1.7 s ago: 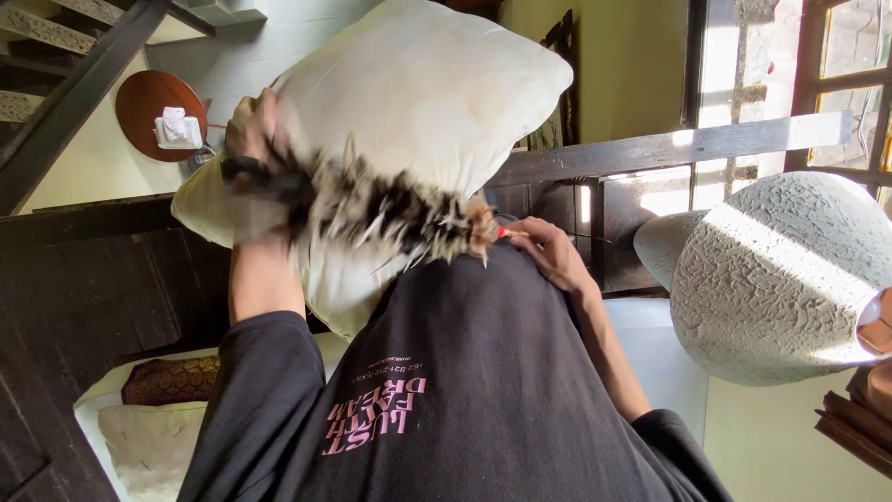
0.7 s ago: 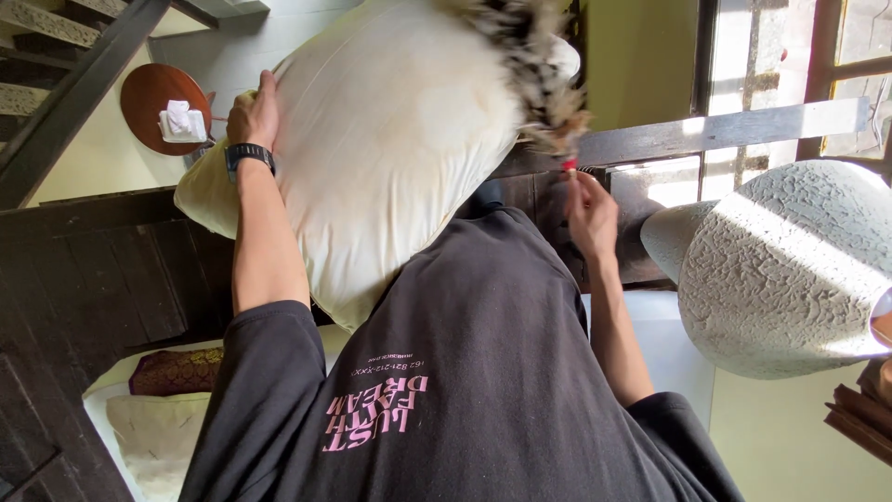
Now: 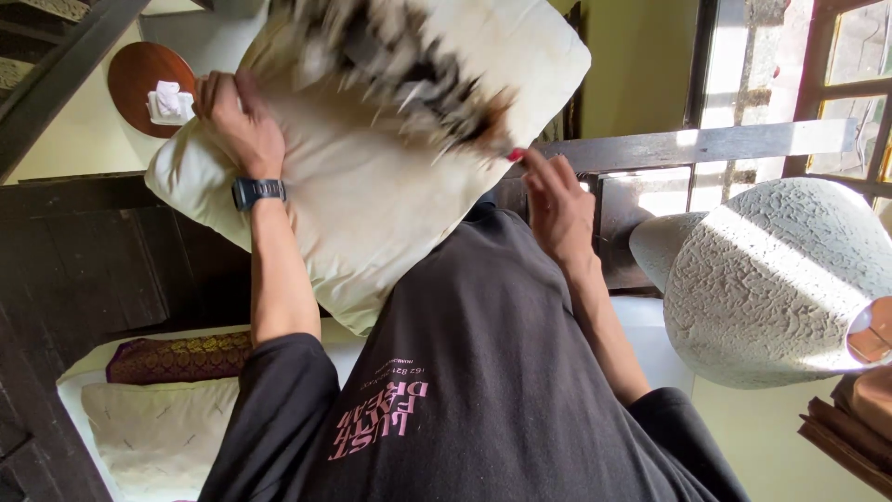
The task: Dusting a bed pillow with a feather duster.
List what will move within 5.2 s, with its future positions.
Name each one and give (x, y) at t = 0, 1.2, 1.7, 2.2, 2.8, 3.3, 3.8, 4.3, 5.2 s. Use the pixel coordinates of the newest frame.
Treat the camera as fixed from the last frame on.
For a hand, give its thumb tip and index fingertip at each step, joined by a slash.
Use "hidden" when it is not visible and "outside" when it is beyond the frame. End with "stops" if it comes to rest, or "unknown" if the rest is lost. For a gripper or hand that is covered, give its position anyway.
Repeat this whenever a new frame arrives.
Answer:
stained cream pillow: (376, 146) (372, 126) (372, 137) (389, 142) (394, 150) (397, 145) (405, 139) (400, 145) (400, 151)
feather duster: (404, 77) (349, 139) (607, 60) (383, 104) (621, 38) (524, 45) (656, 20) (499, 46) (350, 77)
left hand: (237, 71)/(250, 93) (271, 108)/(254, 95) (273, 43)/(270, 85) (275, 104)/(263, 95) (273, 55)/(283, 107) (301, 61)/(302, 110) (310, 72)/(304, 120) (293, 90)/(296, 134) (288, 91)/(295, 111)
right hand: (530, 176)/(526, 150) (508, 190)/(501, 177) (623, 174)/(620, 175) (528, 199)/(521, 185) (598, 165)/(597, 158) (566, 172)/(570, 146) (605, 155)/(610, 134) (568, 150)/(568, 127) (520, 153)/(500, 127)

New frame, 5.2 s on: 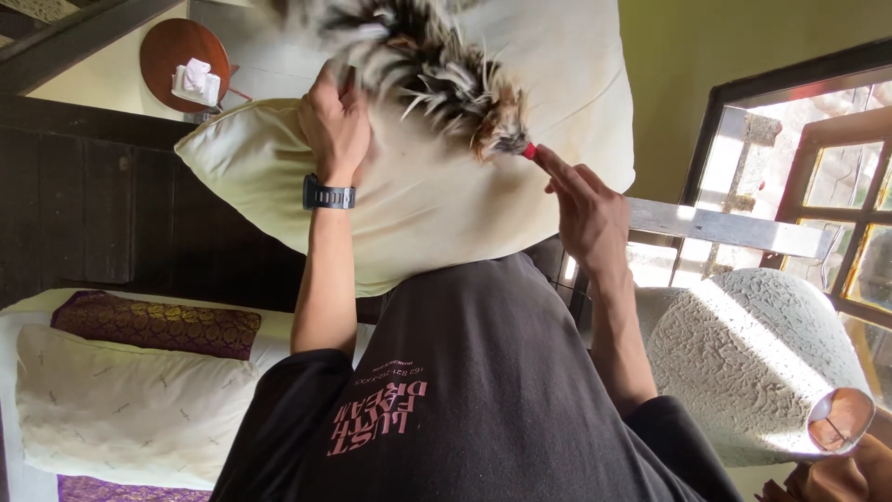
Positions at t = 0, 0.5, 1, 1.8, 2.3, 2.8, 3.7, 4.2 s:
stained cream pillow: (446, 151) (455, 139) (432, 145) (456, 132) (475, 130) (465, 137) (449, 135) (453, 124)
feather duster: (425, 70) (703, 68) (560, 73) (426, 84) (737, 50) (436, 84) (486, 91) (676, 113)
left hand: (357, 69)/(358, 89) (382, 66)/(382, 76) (343, 61)/(339, 79) (351, 52)/(360, 61) (364, 48)/(355, 93) (362, 52)/(347, 61) (337, 46)/(340, 55) (350, 28)/(347, 48)
right hand: (563, 175)/(552, 147) (697, 190)/(703, 165) (596, 188)/(600, 164) (550, 189)/(543, 161) (701, 169)/(713, 145) (574, 198)/(566, 172) (567, 213)/(564, 196) (636, 224)/(630, 218)

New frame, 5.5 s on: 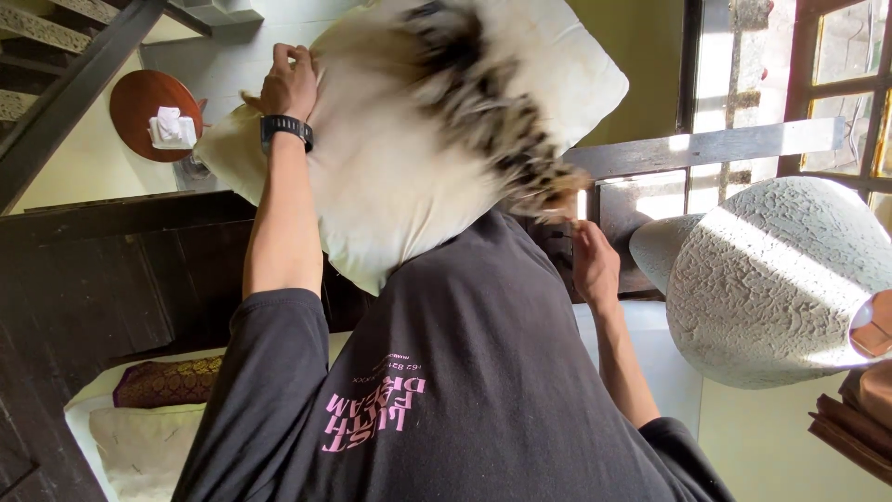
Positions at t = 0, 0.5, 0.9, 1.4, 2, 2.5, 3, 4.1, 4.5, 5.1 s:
stained cream pillow: (411, 119) (412, 122) (415, 119) (406, 124) (392, 132) (405, 142) (396, 140) (395, 131) stops
feather duster: (488, 112) (593, 84) (437, 153) (635, 85) (591, 53) (374, 101) outside (366, 109) (608, 52) (367, 105)
left hand: (297, 49)/(300, 60) (300, 46)/(296, 71) (298, 49)/(294, 78) (275, 62)/(274, 98) (270, 64)/(277, 108) (304, 108)/(299, 118) (279, 110)/(289, 139) (245, 94)/(260, 104) (245, 102)/(253, 131) (247, 121)/(240, 109)
right hand: (576, 232)/(572, 226) (582, 221)/(582, 200) (556, 238)/(548, 224) (592, 223)/(587, 205) (605, 186)/(597, 174) (565, 163)/(552, 138) (651, 79)/(634, 45) (521, 193)/(513, 176) (626, 174)/(619, 169) (519, 187)/(506, 168)

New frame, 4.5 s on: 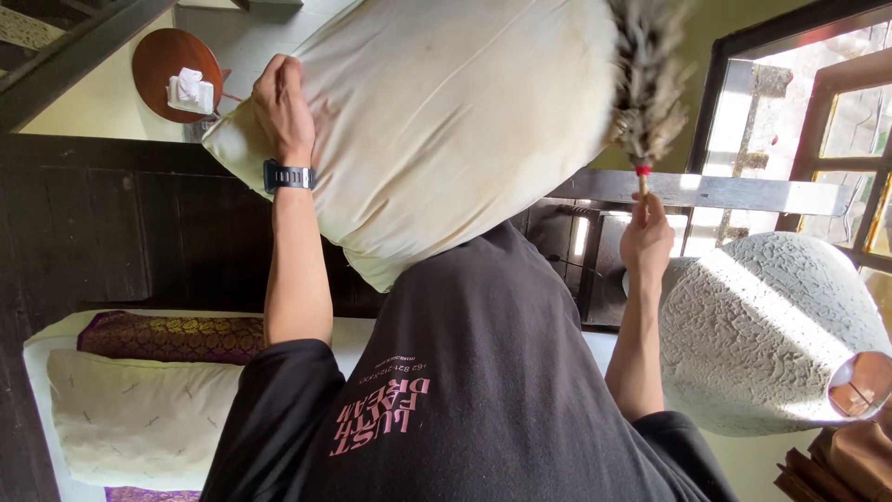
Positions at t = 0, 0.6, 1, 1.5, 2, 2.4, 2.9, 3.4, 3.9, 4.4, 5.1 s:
stained cream pillow: (425, 119) (420, 121) (419, 121) (422, 124) (414, 126) (421, 125) (414, 128) (422, 121) (420, 125) (425, 124) (417, 140)
feather duster: (647, 81) (408, 90) (640, 105) (434, 83) (590, 112) (458, 141) (625, 136) (410, 101) (657, 96) (492, 67) (690, 45)
left hand: (288, 64)/(290, 95) (281, 86)/(276, 72) (281, 62)/(289, 84) (283, 63)/(296, 76) (273, 65)/(284, 83) (280, 65)/(289, 78) (282, 67)/(288, 84) (283, 84)/(289, 92) (288, 51)/(285, 87) (308, 91)/(307, 114) (297, 156)/(292, 165)
right hand: (644, 201)/(637, 195) (543, 195)/(533, 174) (617, 225)/(606, 216) (538, 200)/(530, 175) (591, 244)/(582, 238) (556, 248)/(548, 245) (592, 263)/(579, 266) (533, 202)/(531, 190) (625, 207)/(613, 202) (596, 164)/(595, 136) (655, 153)/(642, 131)

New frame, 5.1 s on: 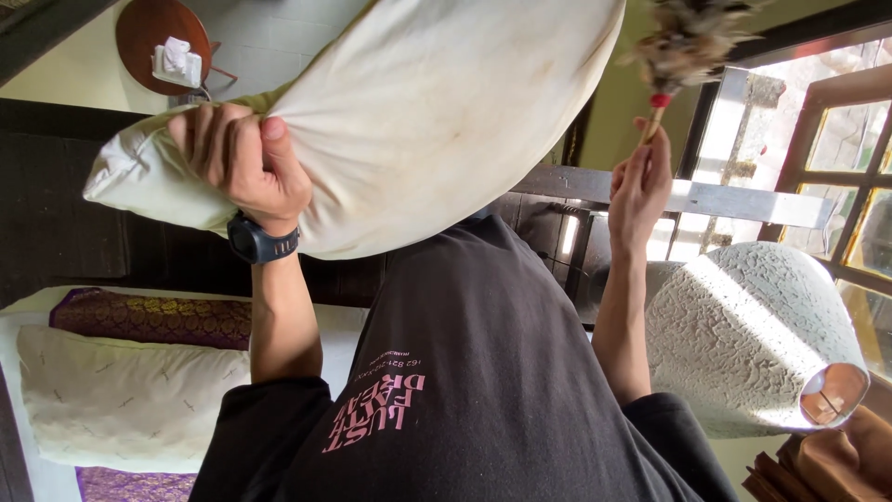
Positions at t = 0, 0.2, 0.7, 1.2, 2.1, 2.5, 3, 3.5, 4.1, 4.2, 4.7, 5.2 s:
stained cream pillow: (404, 119) (391, 124) (382, 137) (453, 161) (421, 203) (386, 170) (380, 153) (378, 147) (378, 150) (380, 155) (372, 143) (318, 155)
feather duster: (683, 42) (611, 58) (635, 60) outside outside outside outside (730, 40) (681, 61) (667, 62) (683, 74) (466, 43)
left hand: (277, 127)/(273, 138) (262, 136)/(264, 152) (249, 157)/(257, 180) (397, 282)/(382, 274) (200, 259)/(225, 294) (185, 265)/(173, 267) (265, 243)/(239, 247) (238, 239)/(237, 252) (194, 183)/(220, 184) (204, 180)/(224, 182) (228, 208)/(212, 207) (196, 235)/(196, 221)
right hand: (642, 149)/(631, 126) (610, 167)/(598, 157) (606, 174)/(597, 166) (661, 12)/outside (623, 84)/(616, 101) (644, 46)/(670, 25) (564, 155)/(571, 159) (594, 153)/(598, 143) (590, 168)/(606, 174) (589, 166)/(608, 172) (595, 190)/(603, 184) (456, 102)/(449, 74)

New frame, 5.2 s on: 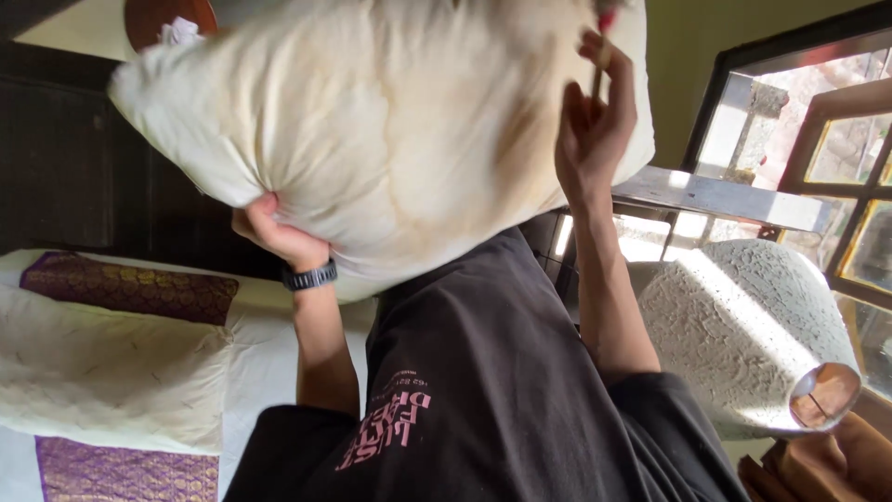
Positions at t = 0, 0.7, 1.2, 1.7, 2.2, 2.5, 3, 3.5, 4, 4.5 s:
stained cream pillow: (397, 125) (439, 147) (428, 137) (430, 134) (424, 133) (419, 130) (432, 130) (428, 130) (440, 126) (450, 124)
feather duster: (605, 17) (317, 79) (662, 21) (463, 78) (629, 49) (552, 54) (642, 33) (354, 75) (661, 42) (425, 66)
left hand: (271, 198)/(268, 184) (200, 123)/(165, 90) (240, 148)/(260, 136) (218, 137)/(202, 115) (250, 102)/(245, 100) (298, 72)/(289, 84) (266, 103)/(268, 136) (255, 96)/(262, 103) (271, 75)/(270, 101) (300, 65)/(282, 52)
right hand: (575, 79)/(581, 47) (461, 117)/(447, 109) (588, 138)/(582, 124) (560, 185)/(556, 159) (630, 168)/(629, 153) (588, 165)/(594, 142) (661, 129)/(670, 106) (537, 137)/(519, 114) (667, 119)/(651, 113) (547, 158)/(538, 134)

